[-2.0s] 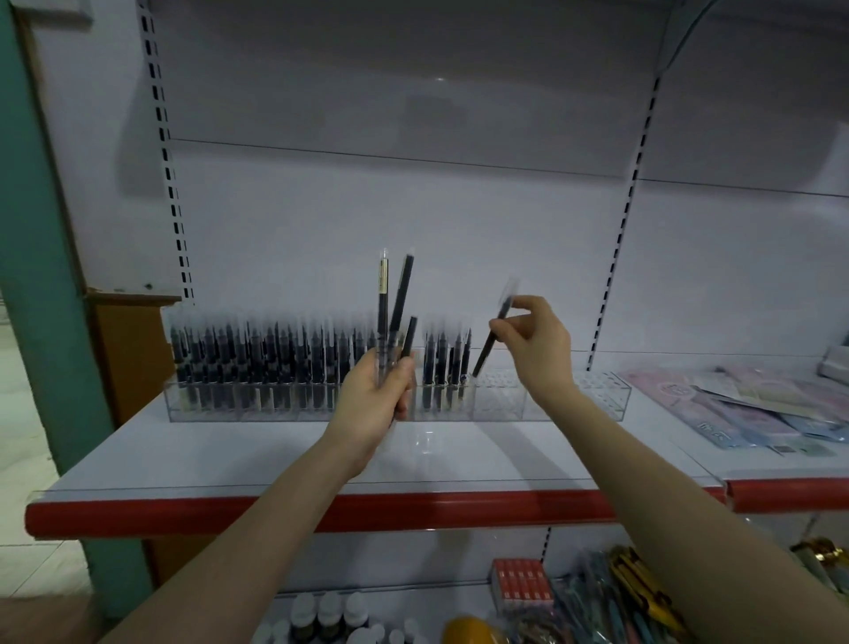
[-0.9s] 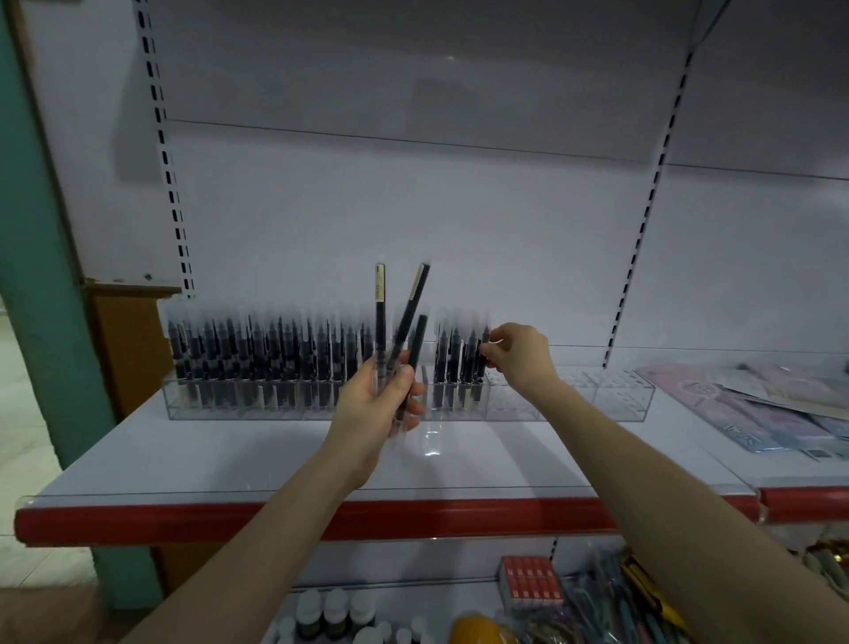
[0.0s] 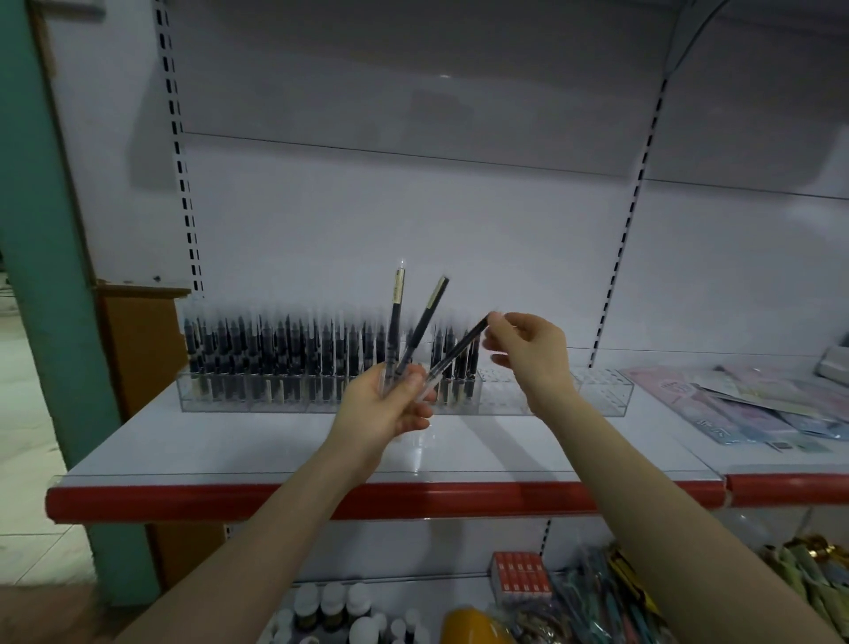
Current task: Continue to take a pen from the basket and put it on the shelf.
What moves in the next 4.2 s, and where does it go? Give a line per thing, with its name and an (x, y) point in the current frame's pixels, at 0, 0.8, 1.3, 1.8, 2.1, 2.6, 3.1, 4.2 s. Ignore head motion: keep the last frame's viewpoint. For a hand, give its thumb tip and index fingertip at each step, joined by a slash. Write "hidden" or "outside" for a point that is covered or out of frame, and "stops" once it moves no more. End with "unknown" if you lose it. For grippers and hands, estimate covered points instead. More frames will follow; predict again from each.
black pen with clear cap: (454, 353) (496, 320) (486, 329) (478, 351) (476, 357) hidden hidden hidden
black pen with clear cap: (422, 325) (410, 319) (412, 329) (415, 330) (414, 333) (425, 359) (430, 377) (500, 323)
black pen with clear cap: (395, 323) (375, 329) (398, 336) (394, 338) (392, 338) (408, 354) (408, 390) (426, 360)
left hand: (421, 373)/(426, 372) (391, 350)/(410, 364) (406, 368)/(417, 370) (408, 371)/(414, 369) (405, 373)/(409, 368) (408, 386)/(413, 392) (435, 390)/(434, 392) (434, 382)/(429, 366)
right hand: (491, 315)/(493, 315) (496, 313)/(501, 302) (486, 322)/(489, 315) (479, 345)/(485, 338) (477, 354)/(482, 348) (454, 327)/(450, 321) (448, 371)/(445, 365) (503, 315)/(502, 311)

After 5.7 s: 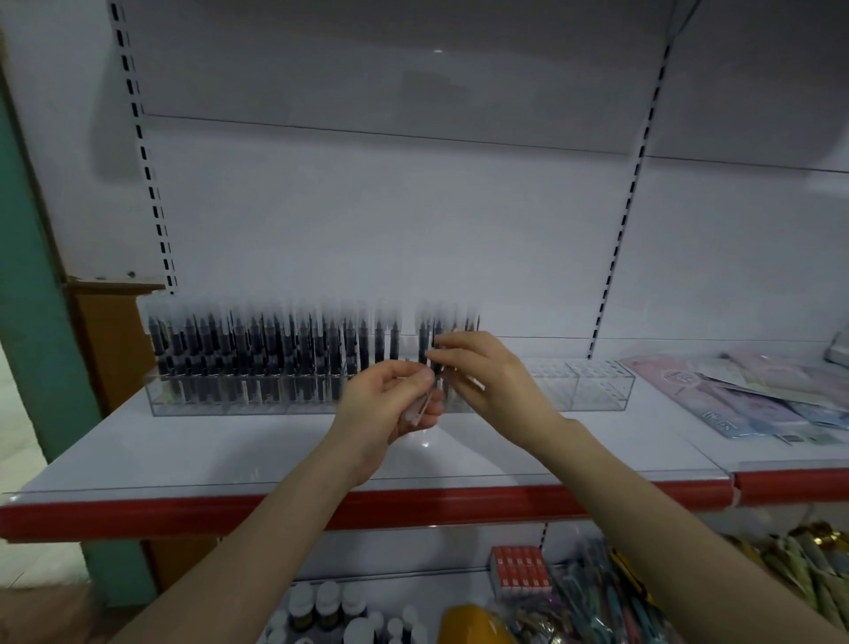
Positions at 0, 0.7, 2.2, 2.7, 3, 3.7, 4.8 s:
black pen with clear cap: (426, 392) (498, 315) hidden hidden hidden hidden hidden
black pen with clear cap: hidden hidden hidden hidden outside outside (425, 466)
left hand: (429, 373)/(435, 374) (451, 472)/(435, 452) (392, 590)/(391, 583) outside outside outside (377, 485)/(386, 487)
right hand: (444, 365)/(430, 350) (502, 308)/(505, 297) (438, 508)/(431, 520) outside outside outside (443, 434)/(441, 438)

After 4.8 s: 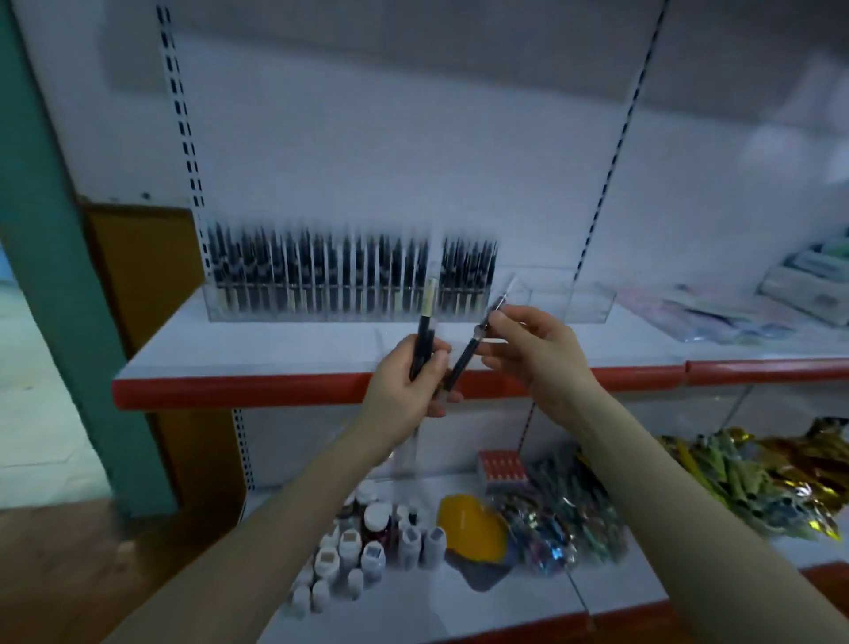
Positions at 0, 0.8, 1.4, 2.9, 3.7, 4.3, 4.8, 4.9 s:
black pen with clear cap: (478, 337) (506, 245) (497, 272) hidden hidden hidden hidden hidden
black pen with clear cap: (427, 365) (433, 290) (443, 296) (510, 251) (502, 269) hidden hidden hidden
black pen with clear cap: (422, 339) (415, 244) (402, 243) (457, 266) (467, 267) (516, 261) (524, 248) (517, 249)
left hand: (444, 350)/(452, 350) (438, 269)/(432, 221) (423, 252)/(421, 246) (463, 268)/(467, 258) (469, 268)/(465, 259) (485, 338)/(469, 305) (485, 360)/(467, 351) (485, 359)/(467, 349)
right hand: (490, 315)/(490, 317) (510, 234)/(508, 233) (501, 262)/(505, 257) (518, 232)/(515, 229) (513, 249)/(514, 248) (543, 252)/(530, 261) (538, 217)/(532, 226) (526, 220)/(521, 230)

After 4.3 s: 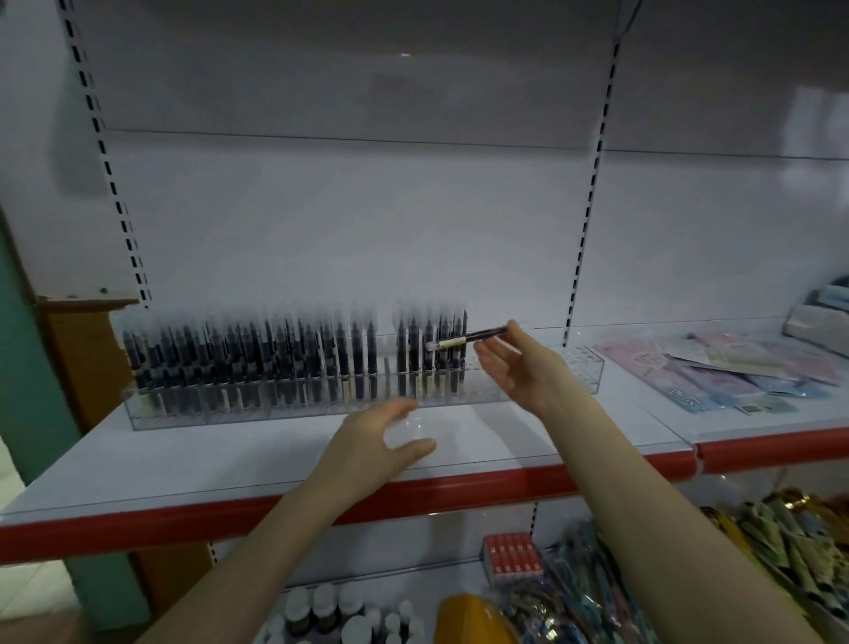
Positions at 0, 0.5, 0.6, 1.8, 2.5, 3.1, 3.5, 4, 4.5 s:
black pen with clear cap: (474, 336) (484, 319) (477, 320) hidden hidden hidden hidden hidden hidden
left hand: (434, 437)/(420, 394) (438, 464)/(423, 447) (437, 462)/(422, 446) outside outside outside outside outside outside
right hand: (504, 324)/(489, 335) (495, 285)/(491, 294) (482, 289)/(480, 299) (463, 564)/(451, 585) outside outside outside outside outside

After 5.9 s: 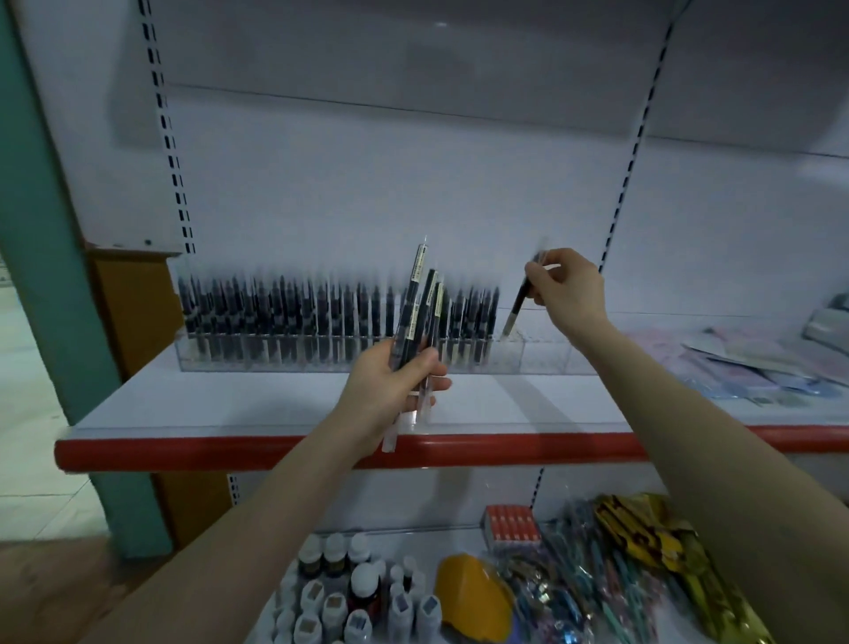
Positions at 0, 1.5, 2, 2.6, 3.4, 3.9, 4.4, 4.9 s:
black pen with clear cap: (524, 289) (497, 320) hidden hidden hidden hidden hidden hidden
black pen with clear cap: (434, 339) (448, 332) (459, 327) (487, 316) (515, 287) (508, 296) (503, 306) (500, 318)
black pen with clear cap: (421, 325) (428, 320) (435, 314) (449, 302) (453, 303) (450, 302) (453, 301) (457, 305)
black pen with clear cap: (406, 361) (416, 352) (423, 346) (437, 332) hidden hidden hidden hidden
black pen with clear cap: (409, 305) (413, 305) (418, 295) (434, 280) (443, 286) (438, 292) stops
left hand: (432, 350)/(438, 350) (443, 347)/(444, 337) (454, 339)/(456, 334) (468, 329)/(474, 329) (454, 321)/(462, 311) (450, 327)/(454, 316) stops
right hand: (533, 261)/(533, 262) (498, 302)/(501, 303) (467, 300)/(464, 307) (491, 321)/(487, 301) (523, 273)/(522, 269) (514, 282)/(514, 280) (507, 296)/(509, 293) (504, 308)/(507, 300)

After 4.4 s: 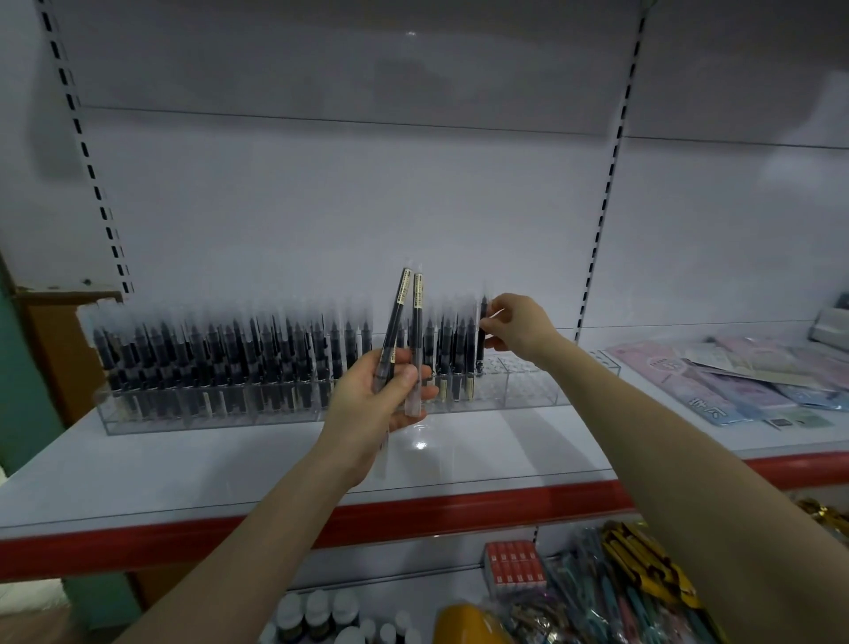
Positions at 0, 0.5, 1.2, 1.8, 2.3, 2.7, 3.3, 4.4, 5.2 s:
black pen with clear cap: (417, 336) (421, 341) (438, 344) (501, 315) (485, 349) (479, 362) hidden hidden hidden
black pen with clear cap: hidden hidden (393, 371) (404, 382) (411, 381) (420, 385) (449, 367) (502, 317) (489, 342)
black pen with clear cap: (393, 327) (394, 327) (378, 317) (398, 338) (401, 339) (388, 343) (403, 347) (395, 392) (401, 420)
left hand: (410, 368)/(417, 354) (414, 367)/(419, 354) (390, 329)/(422, 349) (408, 374)/(422, 368) (418, 379)/(422, 361) (421, 379)/(414, 364) (433, 390)/(428, 368) (411, 401)/(382, 337) (372, 368)/(371, 352)
right hand: (485, 321)/(486, 317) (483, 335)/(486, 324) (448, 344)/(445, 332) (509, 304)/(508, 295) (487, 343)/(488, 338) (483, 318)/(478, 330) (493, 313)/(497, 301) (501, 308)/(503, 299) (487, 331)/(489, 333)

